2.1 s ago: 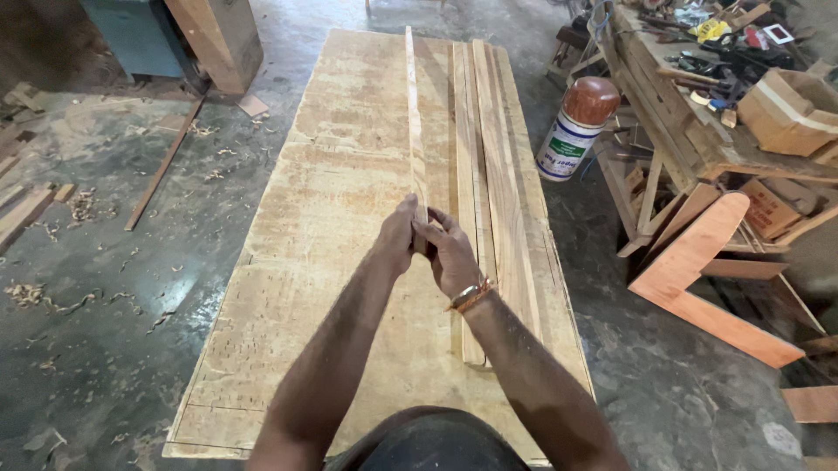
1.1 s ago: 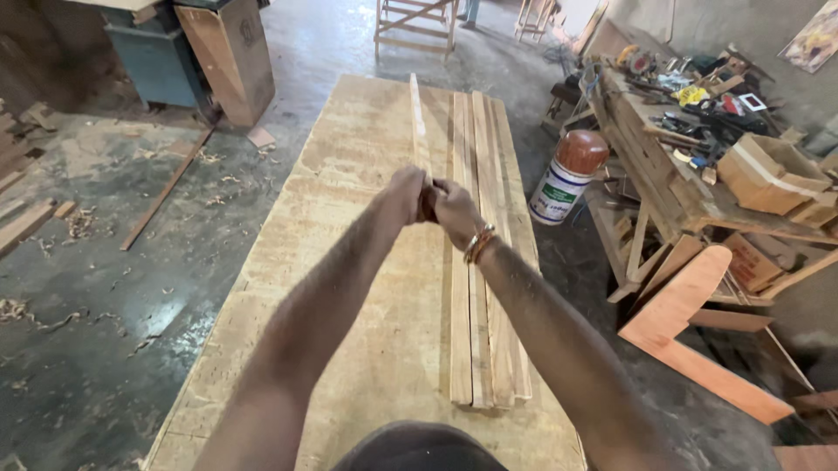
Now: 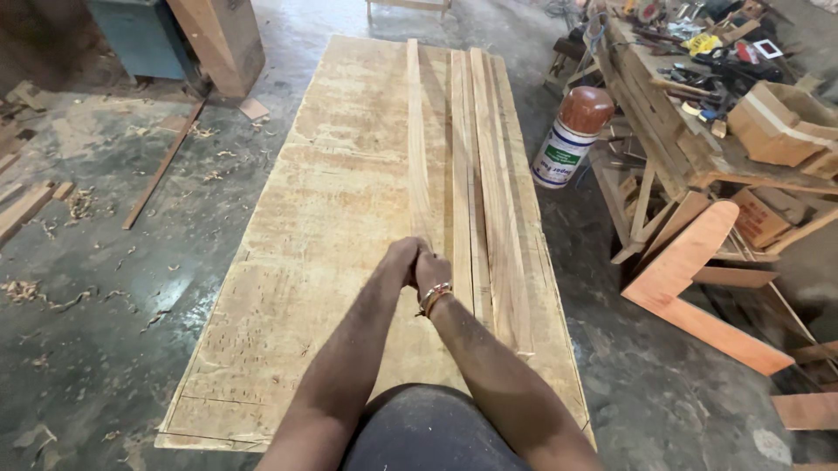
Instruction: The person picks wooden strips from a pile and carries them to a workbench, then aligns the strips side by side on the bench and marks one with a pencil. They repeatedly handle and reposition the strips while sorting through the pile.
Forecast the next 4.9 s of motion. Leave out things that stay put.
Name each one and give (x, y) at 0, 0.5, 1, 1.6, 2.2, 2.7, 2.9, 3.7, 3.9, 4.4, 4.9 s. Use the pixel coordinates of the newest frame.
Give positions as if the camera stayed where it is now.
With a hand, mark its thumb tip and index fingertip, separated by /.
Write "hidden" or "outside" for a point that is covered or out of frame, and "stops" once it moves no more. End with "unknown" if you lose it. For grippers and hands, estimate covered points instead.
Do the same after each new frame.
long wooden strip with dark grain: (418, 144) (408, 142) (381, 163) (376, 173) stops
long wooden strip with dark edge blemish: (461, 173) (461, 173) (461, 173) (461, 173) (451, 173) (447, 159) (447, 167) (439, 173) (442, 179) (430, 195) (398, 188)
left hand: (430, 244)/(434, 251) (400, 211)/(430, 230) (375, 265)/(385, 284) (408, 312)/(401, 307) (431, 305)/(426, 313) (429, 223)/(464, 245) (437, 239)/(458, 254) (425, 248)/(462, 251) (432, 253)/(468, 264) (433, 262)/(445, 272) (397, 255)/(422, 274)
right hand: (421, 231)/(412, 249) (401, 255)/(422, 229) (385, 315)/(368, 293) (455, 344)/(478, 338) (419, 346)/(435, 345) (451, 278)/(424, 273) (436, 291)/(424, 290) (464, 288)/(447, 279) (455, 278)/(429, 284) (434, 333)/(424, 336) (392, 341)/(393, 331)

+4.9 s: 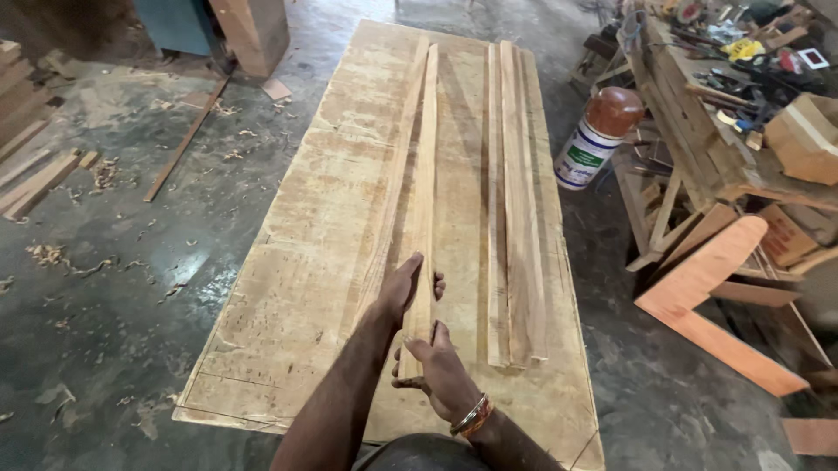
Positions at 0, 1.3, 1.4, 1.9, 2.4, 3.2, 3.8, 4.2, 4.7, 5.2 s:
long wooden strip with dark edge blemish: (424, 183) (449, 156) (444, 165) (449, 155) (442, 170) (398, 171) (357, 119) (322, 115) (300, 144) (302, 151)
left hand: (417, 250)/(440, 271) (380, 326)/(353, 319) (376, 331)/(352, 318) (374, 286)/(366, 273) (439, 237)/(452, 252) (409, 256)/(414, 269) (356, 138)/(375, 156) (342, 169)/(345, 188) (314, 269)/(319, 259) (292, 296)/(284, 284)
right hand: (410, 337)/(410, 327) (451, 294)/(440, 299) (434, 307)/(429, 307) (453, 283)/(442, 288) (434, 319)/(431, 324) (391, 326)/(394, 328) (335, 233)/(363, 206) (283, 236)/(303, 209) (276, 312)/(289, 292) (345, 328)/(350, 327)

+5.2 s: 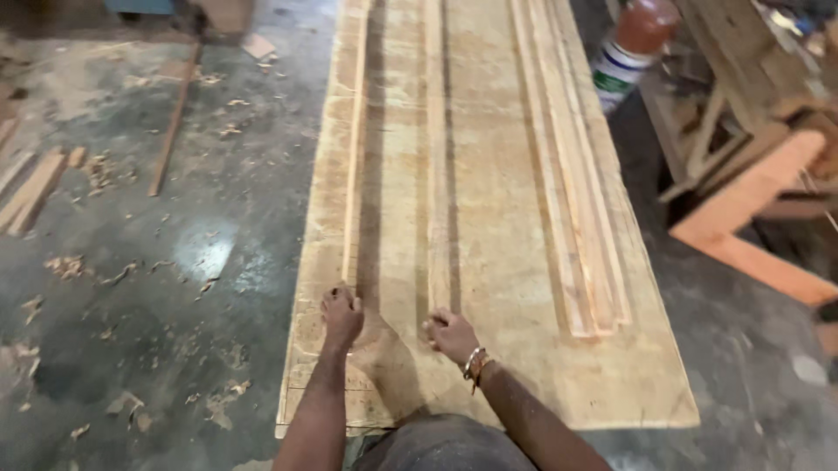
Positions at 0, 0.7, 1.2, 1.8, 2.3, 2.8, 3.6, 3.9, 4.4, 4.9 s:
long wooden strip with dark edge blemish: (352, 137) (391, 162) stops
long pale wooden strip: (566, 131) (571, 141) (553, 147) (525, 153) (533, 170) (529, 180) (561, 151) (550, 129) (555, 124) (559, 137)
left hand: (359, 293)/(347, 280) (407, 304)/(393, 286) (543, 289)/(545, 288) (547, 293)/(530, 294) (548, 281)/(539, 283) (553, 272)/(553, 288) (583, 204)/(630, 211) (592, 175)/(640, 162) (587, 168)/(620, 179) (608, 181)/(580, 179)
right hand: (423, 320)/(425, 316) (581, 308)/(609, 301) (566, 330)/(583, 310) (550, 334)/(552, 322) (541, 349)/(527, 350) (529, 372)/(543, 361) (639, 285)/(635, 241) (655, 266)/(672, 238) (653, 266)/(674, 256) (666, 267)/(641, 256)

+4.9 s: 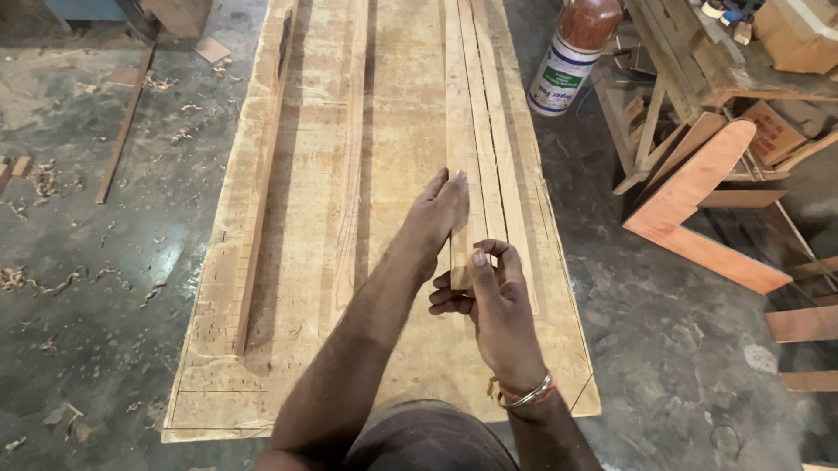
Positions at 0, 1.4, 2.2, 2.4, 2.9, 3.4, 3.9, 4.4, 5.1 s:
long pale wooden strip: (460, 131) (466, 148) (464, 110) (450, 100) (451, 88) (444, 131) (430, 195) (386, 249) (389, 277)
left hand: (456, 172)/(448, 171) (467, 203)/(476, 228) (432, 111)/(479, 136) (434, 102)/(484, 113) (424, 88)/(468, 94) (450, 160)/(481, 170) (439, 313)/(444, 315) (392, 247)/(376, 258) (358, 394)/(350, 393)
right hand: (481, 255)/(474, 245) (490, 250)/(464, 248) (451, 232)/(493, 177) (437, 225)/(499, 148) (420, 202)/(477, 139) (444, 258)/(468, 221) (462, 231)/(453, 234) (361, 307)/(353, 321) (390, 268)/(380, 282)

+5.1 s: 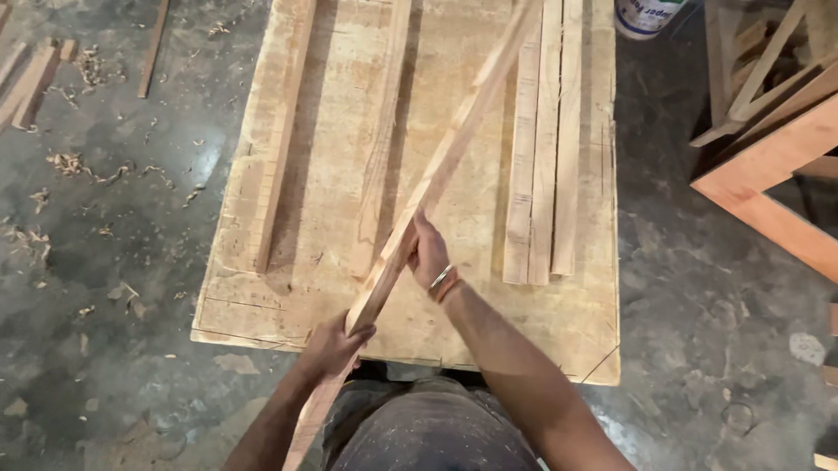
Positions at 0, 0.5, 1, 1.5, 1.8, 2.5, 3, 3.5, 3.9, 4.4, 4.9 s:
long wooden strip with dark edge blemish: (284, 98) (284, 98) (284, 98) (284, 98) (284, 98) (284, 98) (185, 47) (242, 46) (301, 63) stops
long pale wooden strip: (416, 216) (404, 236) (418, 204) (421, 180) (375, 116) (315, 95) (287, 78) (307, 67) stops
left hand: (372, 329)/(365, 325) (385, 251)/(392, 230) (401, 206)/(416, 204) (399, 191)/(384, 170) (400, 284)/(402, 271) (309, 214)/(270, 194) (295, 251)/(281, 237) (292, 252)/(271, 233) (393, 270)/(388, 245) (479, 288)/(475, 272) (508, 287)/(515, 274)
right hand: (419, 206)/(406, 220) (436, 219)/(418, 224) (546, 362)/(560, 323) (423, 268)/(420, 271) (368, 113)/(378, 123) (296, 153)/(320, 124) (287, 182)/(307, 150) (364, 196)/(366, 180) (480, 262)/(505, 253) (498, 276)/(528, 269) (503, 281)/(516, 266)

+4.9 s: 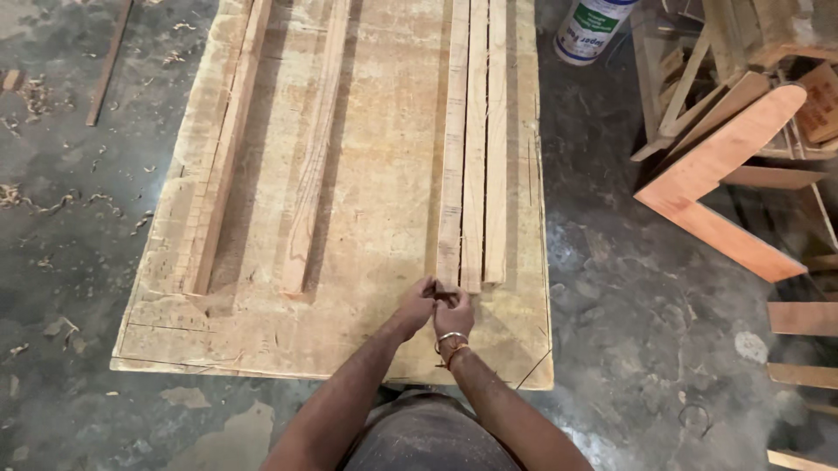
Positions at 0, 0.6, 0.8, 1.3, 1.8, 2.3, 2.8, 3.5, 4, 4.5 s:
long wooden strip with saw marks: (454, 107) (436, 85) (445, 87) (464, 66) (454, 1) (461, 21) (460, 31) (465, 10) (457, 10) (477, 13)
left hand: (442, 298)/(448, 285) (407, 252)/(410, 261) (411, 245)/(408, 255) (414, 190)/(414, 208) (360, 87)/(381, 98) (361, 102)/(404, 102) (405, 49)/(447, 123) outside/(402, 73) (356, 65)/(406, 32) (341, 37)/(400, 38)
right hand: (437, 292)/(451, 277) (412, 271)/(415, 266) (425, 269)/(435, 260) (472, 236)/(479, 215) (430, 121)/(440, 106) (422, 149)/(466, 106) (414, 142)/(412, 166) (420, 79)/(390, 90) (394, 80)/(407, 40) (405, 72)/(455, 11)

